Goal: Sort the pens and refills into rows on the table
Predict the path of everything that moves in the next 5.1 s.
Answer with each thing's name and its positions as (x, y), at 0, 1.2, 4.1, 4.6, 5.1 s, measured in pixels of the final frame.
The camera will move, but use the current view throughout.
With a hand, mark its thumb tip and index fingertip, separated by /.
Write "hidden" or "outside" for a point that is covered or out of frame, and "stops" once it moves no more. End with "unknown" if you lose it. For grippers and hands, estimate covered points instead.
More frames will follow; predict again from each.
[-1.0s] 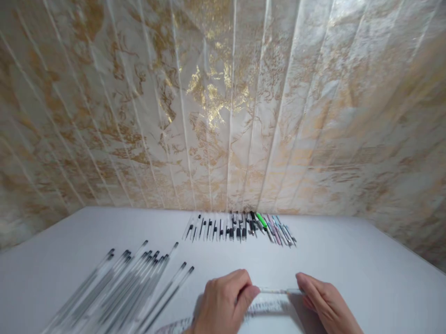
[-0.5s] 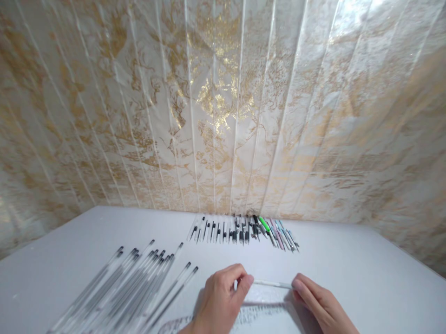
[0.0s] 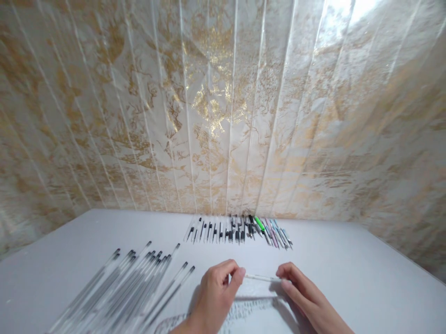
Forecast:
white patterned pen: (262, 277) (278, 289) (289, 232) (287, 232) (291, 229)
left hand: (242, 268)/(235, 289) (259, 301)/(262, 320) unknown
right hand: (281, 278)/(280, 289) (288, 278)/(276, 280) (293, 236)/(289, 235) (294, 234)/(286, 231) (265, 250)/(257, 243)

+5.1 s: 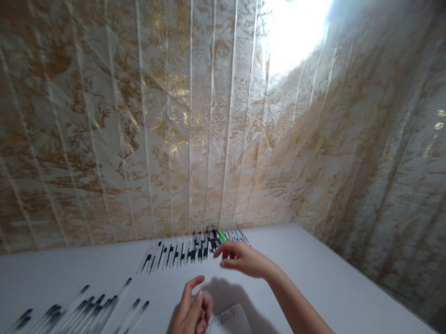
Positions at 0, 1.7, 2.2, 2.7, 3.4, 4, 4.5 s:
clear pen with black cap: (137, 318) (137, 318) (137, 318) (137, 318) (137, 318) outside outside
right hand: (223, 264)/(217, 259) (251, 237)/(248, 238) (252, 238)/(248, 233) (261, 240)/(255, 233) (264, 284)/(258, 275) (261, 283)/(255, 277) (226, 294)/(222, 301)

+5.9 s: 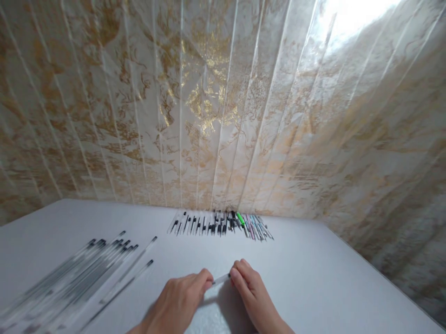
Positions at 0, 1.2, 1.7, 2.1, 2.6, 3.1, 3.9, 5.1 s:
clear pen with black cap: (213, 283) (196, 279) (194, 276) (190, 277) (188, 260) (189, 254) (163, 251) (161, 248)
black ink refill: hidden hidden hidden hidden (260, 253) (248, 283) (163, 277) (146, 270)
left hand: (204, 284)/(209, 287) (207, 280)/(205, 284) (205, 275)/(201, 286) (198, 269)/(212, 272) (194, 268)/(203, 264) (198, 259)/(200, 265) (162, 258)/(157, 264) (160, 250)/(161, 245)
right hand: (230, 268)/(236, 289) (230, 272)/(229, 276) (232, 276)/(233, 266) (222, 287)/(220, 272) (255, 242)/(254, 249) (239, 256)/(235, 251) (178, 242)/(177, 233) (184, 259)/(168, 244)

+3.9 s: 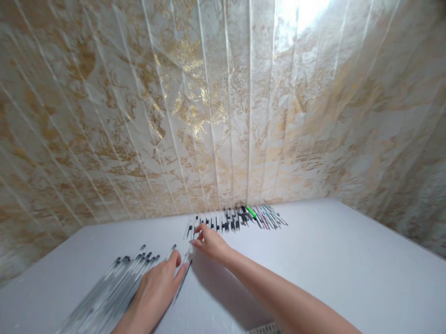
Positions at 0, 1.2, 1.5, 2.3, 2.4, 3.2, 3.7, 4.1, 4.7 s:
clear pen with black cap: (185, 257) (178, 252) (174, 258) (175, 256) (176, 255) (173, 266) (171, 274) (171, 271) (174, 268)
left hand: (183, 263)/(180, 270) (180, 257)/(180, 252) (176, 248)/(178, 241) (177, 256)/(179, 241) (177, 256)/(180, 238) (179, 281)/(184, 248) (166, 299)/(186, 259) (162, 299)/(185, 261) (172, 291)/(181, 254)
right hand: (196, 246)/(193, 238) (204, 261)/(187, 250) (192, 264)/(183, 254) (194, 270)/(188, 253) (197, 263)/(192, 248) (205, 263)/(190, 245) (200, 265)/(185, 248) (198, 266)/(185, 249) (194, 269)/(183, 252)

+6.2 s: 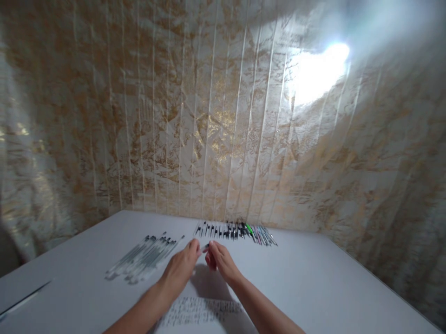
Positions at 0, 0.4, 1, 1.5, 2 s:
clear pen with black cap: (199, 252) (225, 283) (224, 291) (227, 292) (228, 289)
left hand: (194, 253)/(197, 255) (222, 286)/(227, 287) (221, 292)/(222, 298) stops
right hand: (209, 241)/(205, 254) (233, 275)/(242, 292) (239, 280)/(251, 298) (242, 277)/(253, 296) (244, 275)/(252, 294)

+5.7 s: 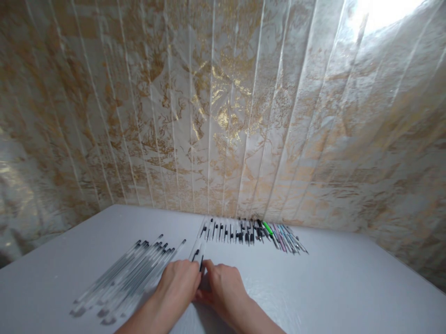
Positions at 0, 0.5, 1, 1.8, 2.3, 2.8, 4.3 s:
clear pen with black cap: (201, 266) (200, 261) (196, 269) (195, 275) (198, 266) (198, 267) hidden
clear pen with black cap: (164, 265) (164, 265) hidden hidden hidden hidden (214, 261)
right hand: (197, 297)/(205, 274) (200, 278)/(196, 279) (215, 263)/(216, 263) (215, 267)/(206, 253) (223, 262)/(209, 246) (221, 266)/(206, 249) (222, 237)/(227, 247)

